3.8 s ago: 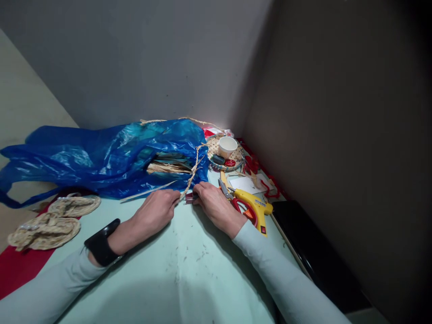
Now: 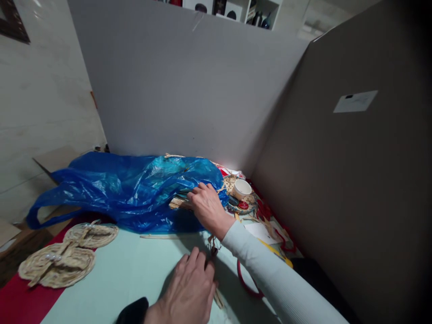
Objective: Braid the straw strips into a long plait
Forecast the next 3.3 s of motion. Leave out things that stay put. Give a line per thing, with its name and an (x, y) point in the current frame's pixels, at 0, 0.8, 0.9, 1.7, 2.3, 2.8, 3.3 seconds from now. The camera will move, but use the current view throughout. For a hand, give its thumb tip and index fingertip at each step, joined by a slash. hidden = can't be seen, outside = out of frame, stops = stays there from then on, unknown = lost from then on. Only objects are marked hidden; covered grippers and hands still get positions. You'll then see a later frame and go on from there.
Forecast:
flat straw strip: hidden hidden hidden (187, 197) (202, 208) (185, 194) (182, 198)
bundle of straw strips: (180, 203) (180, 203) (180, 203) (186, 203) (188, 202) (181, 202) (179, 203)
left hand: (210, 284)/(211, 267) (168, 202)/(171, 194) (167, 200)/(171, 192) (172, 199)/(180, 195) (171, 200)/(179, 196) (154, 195)/(161, 188) (154, 191)/(165, 176)
right hand: (191, 202)/(191, 206) (187, 207)/(188, 199) (189, 205)/(189, 199) (198, 195)/(195, 196) (236, 216)/(233, 220) (204, 197)/(203, 198) (189, 213)/(189, 203)

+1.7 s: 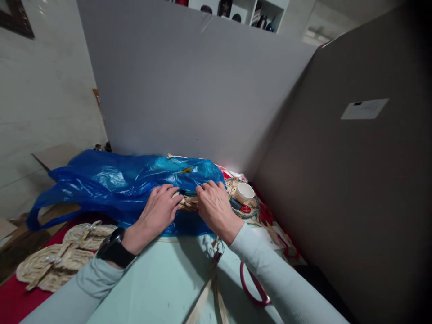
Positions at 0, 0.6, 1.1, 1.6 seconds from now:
flat straw strip: (190, 200) (207, 213) (188, 196) (184, 200)
left hand: (175, 201)/(183, 197) (173, 201)/(181, 198) (156, 196)/(163, 189) (157, 192)/(168, 177)
right hand: (201, 198)/(199, 198) (243, 222)/(239, 226) (208, 200)/(206, 201) (192, 215)/(191, 205)

